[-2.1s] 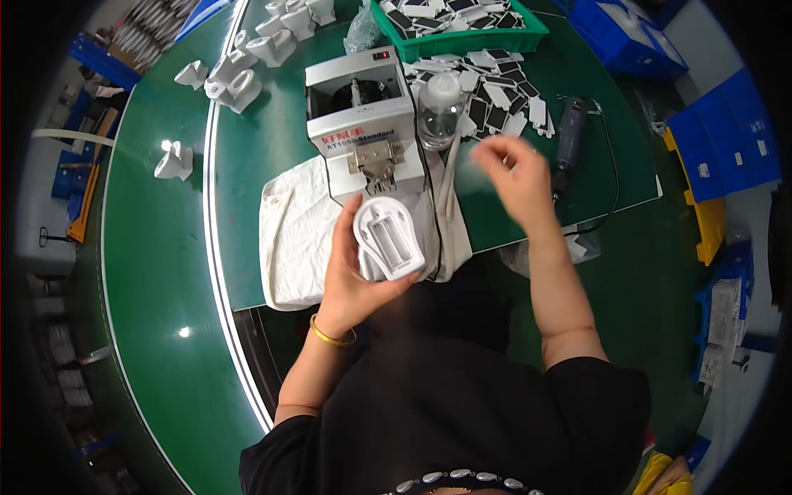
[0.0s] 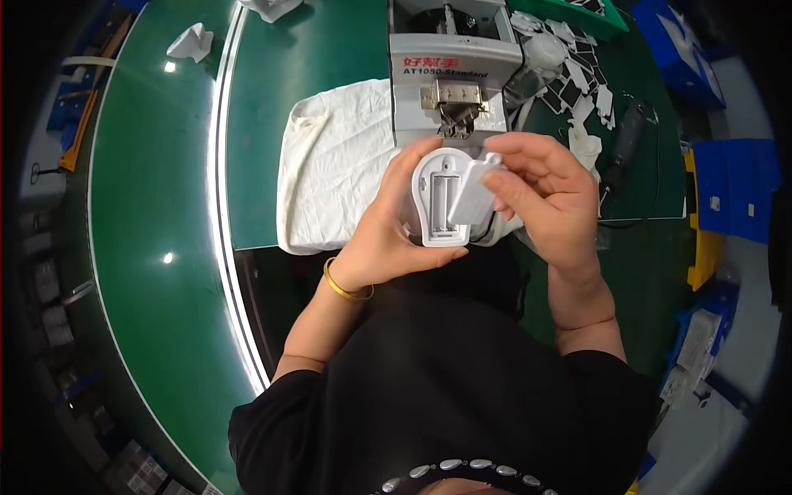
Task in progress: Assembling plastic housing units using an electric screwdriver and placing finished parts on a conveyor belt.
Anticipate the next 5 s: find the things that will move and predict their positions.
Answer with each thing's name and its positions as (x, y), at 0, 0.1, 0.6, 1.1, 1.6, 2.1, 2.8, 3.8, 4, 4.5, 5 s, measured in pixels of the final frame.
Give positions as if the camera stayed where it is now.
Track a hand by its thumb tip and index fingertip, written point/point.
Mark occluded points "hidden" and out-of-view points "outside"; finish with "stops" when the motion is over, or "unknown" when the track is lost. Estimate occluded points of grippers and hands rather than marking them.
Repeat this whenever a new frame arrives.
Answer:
white toilet-shaped plastic housing: (443, 198) (451, 203) (452, 209) (458, 204) (442, 229) stops
dark electric screwdriver: (625, 140) (625, 140) (625, 140) (625, 140) (629, 157) (645, 151) (634, 56) (606, 161) (591, 156) (585, 171) (562, 186)
white plastic battery cover: (475, 191) (464, 207) (454, 215) (457, 225) (450, 228) (448, 232) stops
left hand: (459, 254)/(438, 146) (461, 259)/(444, 153) (463, 259)/(448, 151) (458, 225)/(448, 150) (460, 277)/(453, 174) (457, 285)/(455, 187) (455, 265)/(468, 222) stops
right hand: (498, 178)/(498, 135) (479, 197)/(477, 159) (466, 199)/(465, 141) (467, 216)/(478, 137) (613, 139)/(638, 124) (653, 149)/(642, 118) (570, 58)/outside (527, 179)/(529, 66) (481, 190)/(515, 90) (461, 185)/(494, 117) (488, 182)/(505, 106)

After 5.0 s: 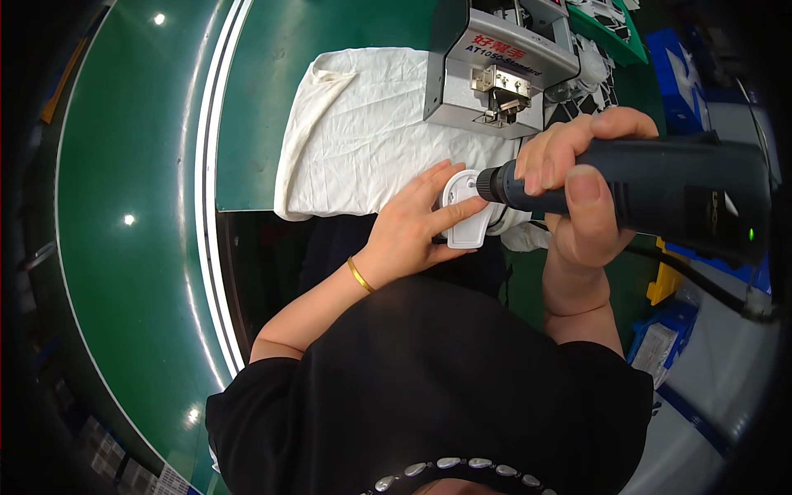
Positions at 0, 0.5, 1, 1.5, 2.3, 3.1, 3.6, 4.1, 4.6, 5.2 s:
white toilet-shaped plastic housing: (463, 209) (461, 208) (460, 206) (294, 121) (155, 75) stops
white toilet-shaped plastic housing: hidden hidden hidden hidden hidden (283, 237) (507, 167) (497, 209) (449, 231) (457, 201)
dark electric screwdriver: (631, 186) (658, 160) (623, 157) (624, 161) hidden (627, 163) stops
right hand: (574, 167)/(593, 103) (674, 147)/(665, 112) (615, 143)/(617, 145) (625, 138)/(644, 139) (450, 183)/(438, 164) (445, 248)/(450, 198) (528, 223)/(544, 156) (521, 211)/(532, 173) (584, 102)/(590, 109) (593, 119)/(595, 109)

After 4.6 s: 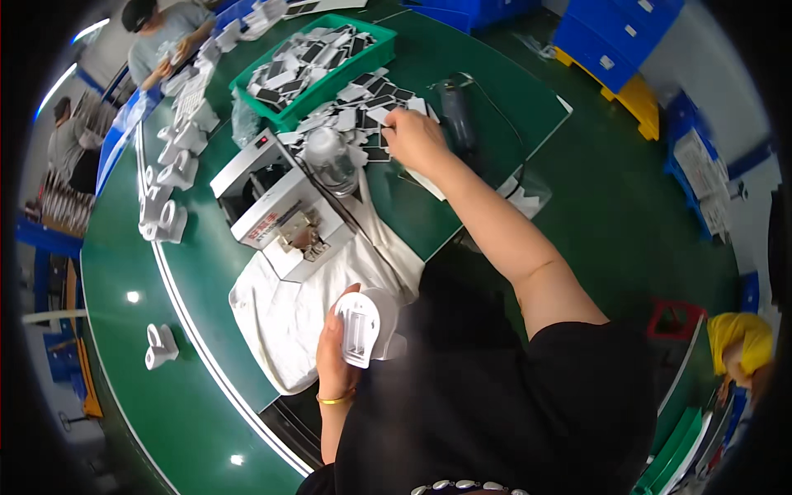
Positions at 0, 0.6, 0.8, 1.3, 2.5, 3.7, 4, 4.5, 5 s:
white toilet-shaped plastic housing: (366, 327) (350, 307) (353, 307) (354, 305) (348, 313) (349, 312) (357, 312) stops
dark electric screwdriver: (458, 121) (458, 121) (458, 121) (458, 121) (458, 121) (467, 115) (429, 96) (237, 174) (222, 203)
white plastic battery cover: hidden (390, 129) (380, 166) (351, 302) (355, 322) (353, 316) (361, 316) stops
left hand: (331, 319)/(350, 292) (325, 308)/(330, 278) (326, 308)/(332, 279) (321, 310)/(330, 276) (340, 318)/(322, 288) (382, 331)/(333, 297) (388, 331)/(348, 300) (389, 332)/(352, 302) (388, 330)/(357, 303)
right hand: (378, 135)/(391, 130) (396, 136)/(395, 124) (389, 158)/(376, 156) (356, 289)/(337, 268) (364, 264)/(338, 259) (453, 116)/(459, 107) (433, 89)/(405, 64) (260, 225)/(236, 151) (224, 215)/(212, 174)

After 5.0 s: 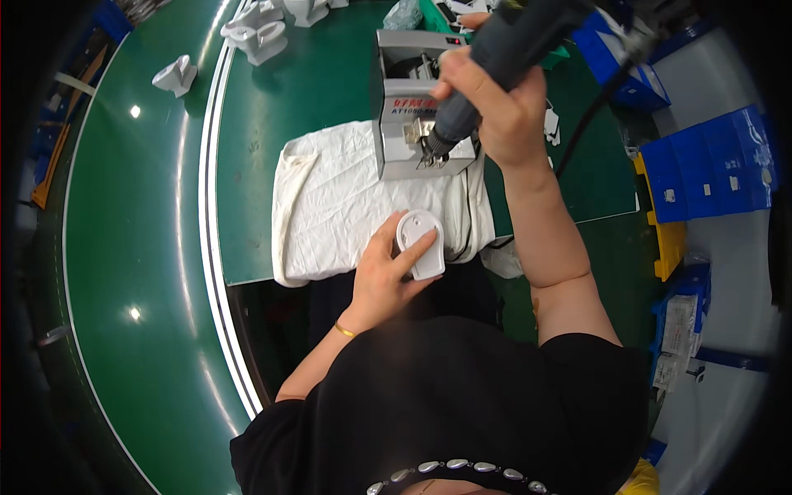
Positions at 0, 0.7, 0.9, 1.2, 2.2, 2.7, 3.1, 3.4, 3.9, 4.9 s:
white toilet-shaped plastic housing: (421, 244) (424, 246) (425, 246) (427, 247) (427, 246) (412, 235) (429, 226) (334, 119) (120, 228) (166, 160)
white toilet-shaped plastic housing: hidden hidden hidden hidden hidden hidden hidden hidden outside (183, 424)
dark electric screwdriver: (501, 59) (511, 170) (508, 168) (499, 167) (489, 161) (580, 149) (569, 155) (578, 157) (589, 158) (589, 158)
left hand: (429, 274)/(432, 232) (432, 275)/(434, 235) (432, 275)/(433, 235) (433, 274)/(434, 234) (433, 273)/(433, 233) (422, 275)/(441, 259) (361, 270)/(385, 249) (260, 225)/(245, 199) (179, 205)/(161, 216) (184, 449)/(180, 448)
right hand: (453, 64)/(460, 27) (451, 189)/(468, 122) (453, 191)/(466, 121) (445, 191)/(457, 124) (457, 182)/(457, 117) (566, 132)/(573, 134) (563, 140)/(570, 139) (569, 136)/(587, 132) (502, 150)/(503, 137) (414, 247)/(404, 233)

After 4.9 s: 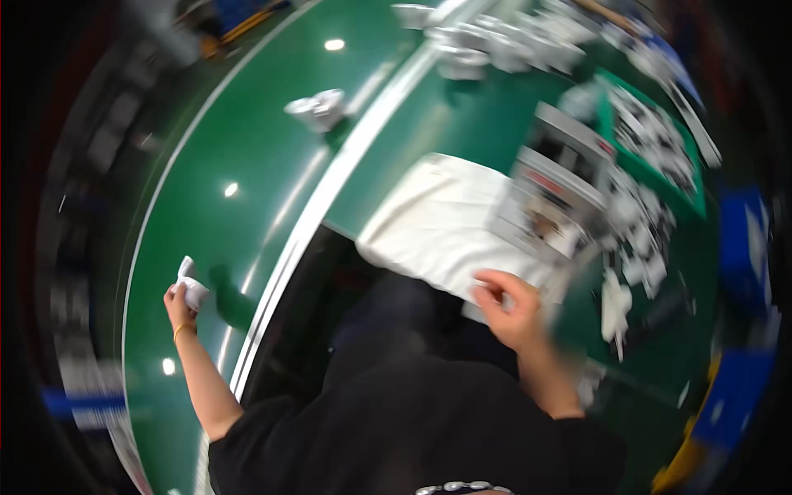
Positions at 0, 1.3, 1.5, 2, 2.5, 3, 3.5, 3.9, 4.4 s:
white toilet-shaped plastic housing: (191, 285) (504, 291) (494, 291) (496, 299) (492, 304) (497, 295) (476, 303) (465, 300) (465, 299)
dark electric screwdriver: (666, 309) (666, 309) (666, 309) (666, 309) (666, 309) (666, 309) (653, 310) (672, 299) (575, 200)
white plastic battery cover: hidden hidden (628, 247) (503, 307) (492, 312) (497, 308) (477, 309) (464, 307) (462, 305)
left hand: (172, 301)/(169, 298) (496, 341)/(516, 250) (491, 340)/(505, 242) (486, 343)/(512, 258) (488, 344)/(516, 262) (501, 324)/(506, 243) (471, 341)/(486, 253) (457, 330)/(483, 283) (456, 326)/(481, 300)
right hand: (475, 291)/(474, 275) (608, 247)/(622, 230) (627, 255)/(641, 228) (519, 304)/(521, 282) (507, 305)/(535, 254) (510, 303)/(549, 255) (650, 292)/(671, 299) (687, 294)/(688, 262) (537, 209)/(596, 166)

